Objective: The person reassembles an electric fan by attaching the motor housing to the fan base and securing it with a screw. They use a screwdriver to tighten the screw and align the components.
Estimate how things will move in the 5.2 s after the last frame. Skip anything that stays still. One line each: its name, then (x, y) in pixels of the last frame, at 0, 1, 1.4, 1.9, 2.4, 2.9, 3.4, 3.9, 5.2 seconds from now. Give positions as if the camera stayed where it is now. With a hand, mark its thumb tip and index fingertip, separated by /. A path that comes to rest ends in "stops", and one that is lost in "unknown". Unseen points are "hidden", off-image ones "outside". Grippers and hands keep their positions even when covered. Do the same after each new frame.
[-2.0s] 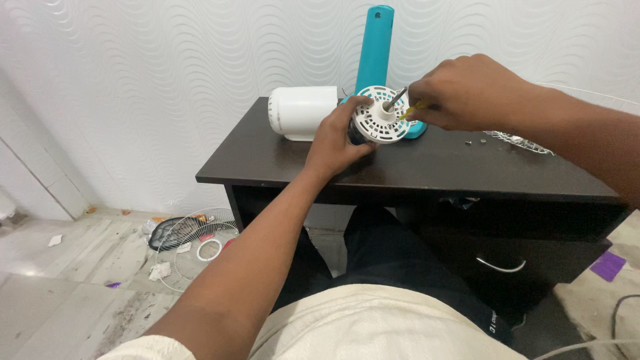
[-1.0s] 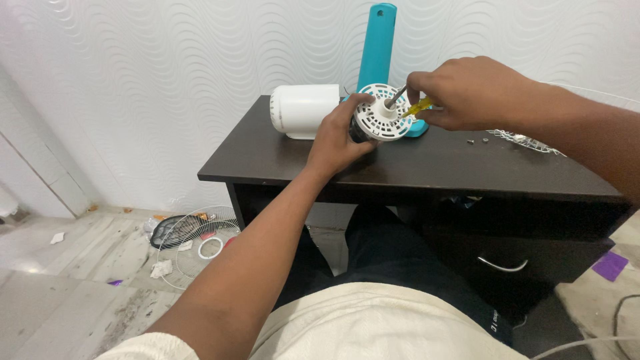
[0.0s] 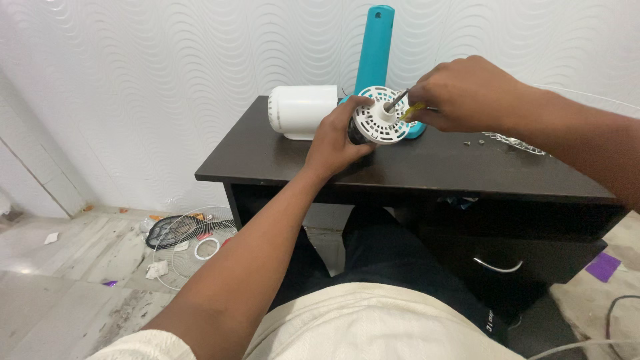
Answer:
yellow-handled screwdriver: (413, 110) (412, 108) (413, 115) (427, 90) (407, 96) (412, 93) (413, 85) (410, 83) (459, 143)
right hand: (418, 121)/(421, 106) (407, 117)/(424, 111) (414, 118)/(431, 136) (435, 88)/(433, 90) (413, 89)/(417, 84) (423, 97)/(422, 83) (425, 94)/(421, 69) (423, 90)/(420, 62) (462, 146)/(479, 145)

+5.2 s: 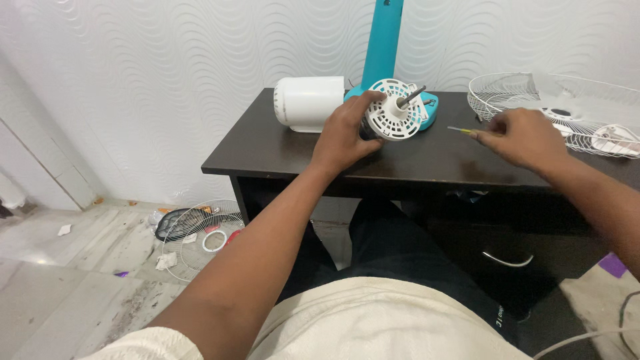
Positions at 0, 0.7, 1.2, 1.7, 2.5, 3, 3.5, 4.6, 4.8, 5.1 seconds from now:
small metal screw: hidden hidden hidden (464, 94) (386, 90) (384, 107) (384, 106) hidden hidden hidden
right hand: (473, 136)/(490, 135) (480, 138)/(485, 131) (480, 137)/(487, 133) (468, 98)/(469, 95) (394, 93)/(392, 82) (391, 116)/(391, 102) (387, 117)/(392, 107) (391, 102)/(378, 96) (383, 104)/(372, 98) (384, 112)/(385, 105)

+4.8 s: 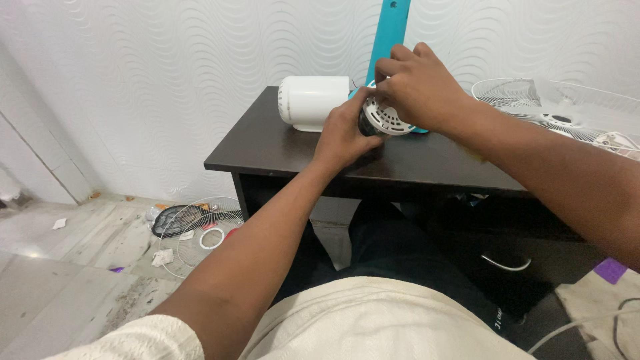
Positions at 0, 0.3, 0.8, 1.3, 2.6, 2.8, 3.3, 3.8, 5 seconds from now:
yellow-handled screwdriver: (468, 144) (468, 144) (468, 144) (468, 144) (468, 144) (468, 144) (468, 144) (468, 135) (411, 97)
right hand: (386, 106)/(375, 99) (387, 114)/(388, 106) (389, 112)/(391, 105) (390, 111)/(391, 104) (389, 111)/(386, 103) (390, 110)/(390, 102) (428, 73)/(427, 68) (475, 141)/(481, 136) (423, 99)/(420, 88)

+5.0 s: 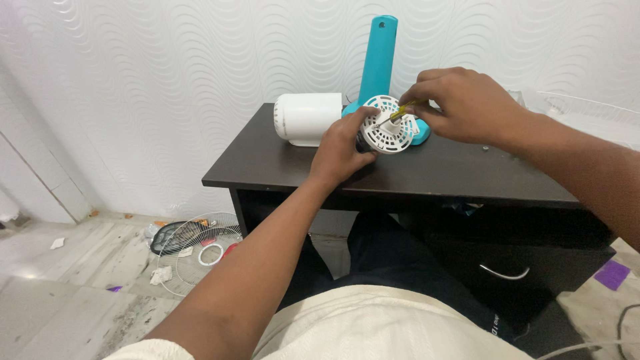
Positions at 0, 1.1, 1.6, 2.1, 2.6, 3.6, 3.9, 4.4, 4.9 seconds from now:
right hand: (412, 113)/(410, 103) (401, 110)/(415, 101) (404, 105)/(416, 95) (402, 98)/(410, 78) (398, 98)/(411, 83) (412, 118)/(418, 104) (410, 121)/(431, 121) (400, 131)/(417, 119) (406, 123)/(426, 119)

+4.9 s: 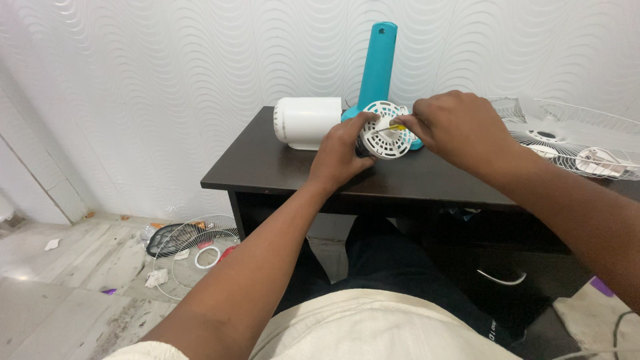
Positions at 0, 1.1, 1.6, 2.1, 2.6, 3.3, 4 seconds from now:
right hand: (405, 127)/(425, 124) (406, 136)/(413, 116) (404, 132)/(408, 113) (395, 125)/(412, 120) (400, 131)/(419, 123) (403, 134)/(410, 118) (404, 114)/(421, 116)

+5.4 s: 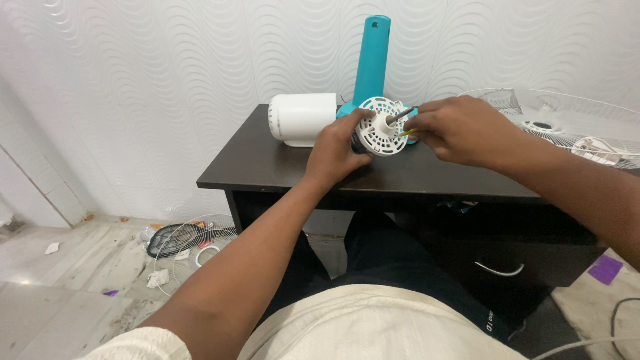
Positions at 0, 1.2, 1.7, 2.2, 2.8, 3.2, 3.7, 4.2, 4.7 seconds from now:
yellow-handled screwdriver: (411, 131) (451, 98) (419, 102) (418, 104) (412, 109) (413, 105) stops
right hand: (419, 139)/(410, 129) (457, 106)/(452, 100) (423, 112)/(413, 99) (425, 114)/(414, 101) (420, 108)/(427, 101) (422, 103)/(431, 99) (422, 104)/(435, 100) (421, 104)/(431, 98) (418, 96)/(436, 98)

